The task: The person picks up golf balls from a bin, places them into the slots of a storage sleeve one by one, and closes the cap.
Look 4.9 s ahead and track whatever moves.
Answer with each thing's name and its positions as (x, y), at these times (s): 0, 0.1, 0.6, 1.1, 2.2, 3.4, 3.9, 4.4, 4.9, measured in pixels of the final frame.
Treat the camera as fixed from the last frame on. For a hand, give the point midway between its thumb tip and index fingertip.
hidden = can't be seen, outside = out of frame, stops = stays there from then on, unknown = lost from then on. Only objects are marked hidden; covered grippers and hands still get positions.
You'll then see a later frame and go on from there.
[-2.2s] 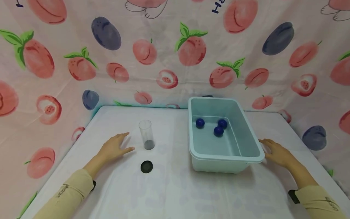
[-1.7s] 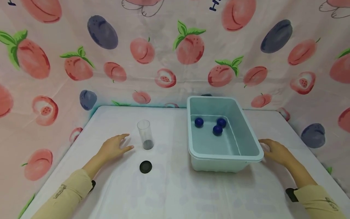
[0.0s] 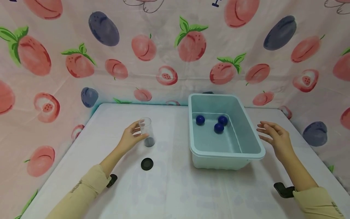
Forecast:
right hand: (263, 124) (264, 123) (267, 117) (255, 107) (220, 102) (219, 114) (219, 122) (216, 128) (215, 126)

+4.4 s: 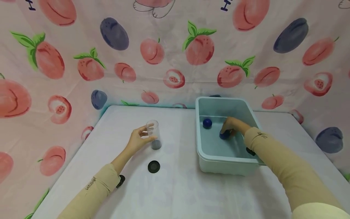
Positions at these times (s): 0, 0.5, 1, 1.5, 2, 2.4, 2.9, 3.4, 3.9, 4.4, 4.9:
clear plastic storage sleeve: (154, 134) (154, 134) (154, 134) (154, 134) (156, 134) (160, 131) (168, 126) (174, 124) (179, 123) (181, 123) (183, 124)
blue golf ball: (224, 134) (224, 132) (222, 127) (223, 123) (221, 121) (219, 117) (217, 111) (215, 108) (209, 108) (203, 109) (199, 110)
left hand: (156, 131) (156, 131) (156, 131) (157, 131) (158, 129) (164, 127) (172, 120) (179, 117) (185, 116) (187, 117) (189, 118)
right hand: (223, 131) (223, 129) (221, 125) (221, 120) (218, 118) (218, 113) (215, 107) (214, 105) (209, 104) (202, 104) (199, 104)

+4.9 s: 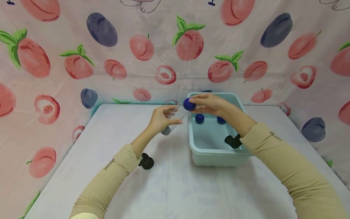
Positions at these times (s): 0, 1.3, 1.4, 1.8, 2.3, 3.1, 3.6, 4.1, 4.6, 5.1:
clear plastic storage sleeve: (175, 120) (169, 124) (168, 124) (164, 125) (158, 126) (150, 129) (150, 129) (153, 129) (158, 128) (161, 126)
blue golf ball: (189, 104) (165, 131) (164, 132) (161, 133) (155, 135) (148, 139) (148, 140) (150, 139) (155, 138) (158, 135)
blue golf ball: (200, 119) (200, 119) (200, 119) (200, 119) (200, 119) (200, 119) (199, 120) (201, 116) (204, 112) (203, 108)
left hand: (181, 114) (175, 117) (174, 117) (170, 118) (162, 120) (155, 123) (155, 124) (157, 123) (163, 122) (166, 120)
right hand: (190, 100) (201, 104) (202, 104) (205, 106) (205, 110) (202, 116) (201, 117) (204, 113) (206, 111) (204, 105)

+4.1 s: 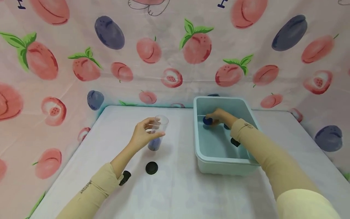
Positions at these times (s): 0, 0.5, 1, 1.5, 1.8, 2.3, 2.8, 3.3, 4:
clear plastic storage sleeve: (158, 133) (163, 132) (166, 130) (171, 127) (175, 126) (179, 126) (180, 127) (176, 129) (172, 130)
blue golf ball: (155, 143) (160, 142) (163, 139) (167, 136) (171, 135) (174, 135) (176, 136) (172, 138) (168, 140)
blue golf ball: (207, 120) (211, 117) (210, 113) (208, 106) (203, 106) (193, 109) (180, 127) (176, 128) (171, 130)
left hand: (163, 127) (168, 126) (172, 124) (176, 120) (181, 119) (185, 119) (187, 120) (183, 122) (177, 124)
right hand: (210, 117) (213, 115) (211, 110) (209, 102) (205, 101) (194, 104) (195, 105) (202, 106) (214, 104)

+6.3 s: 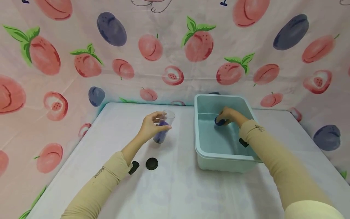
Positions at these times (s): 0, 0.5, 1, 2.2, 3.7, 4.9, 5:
clear plastic storage sleeve: (164, 127) (167, 128) (166, 128) (178, 125) (159, 130) (146, 132) (146, 132)
blue golf ball: (160, 136) (163, 138) (162, 137) (174, 135) (159, 139) (148, 141) (148, 141)
blue golf ball: (164, 127) (167, 128) (166, 127) (178, 127) (159, 131) (146, 133) (146, 133)
blue golf ball: (219, 120) (217, 116) (211, 109) (183, 118) (159, 123) (144, 125) (144, 125)
left hand: (169, 121) (172, 122) (172, 122) (185, 119) (162, 124) (147, 127) (147, 128)
right hand: (218, 120) (216, 114) (211, 107) (194, 106) (180, 137) (155, 160) (154, 161)

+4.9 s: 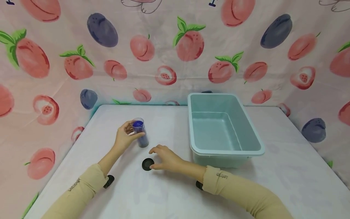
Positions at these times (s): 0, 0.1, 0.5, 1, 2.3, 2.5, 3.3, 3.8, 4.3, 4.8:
black round cap: (148, 164) (148, 164) (148, 164) (148, 162) (153, 134) (154, 131) (148, 119) (140, 117) (138, 119) (135, 121)
right hand: (151, 160) (150, 161) (148, 165) (148, 162) (151, 134) (153, 131) (148, 119) (139, 116) (135, 119) (134, 123)

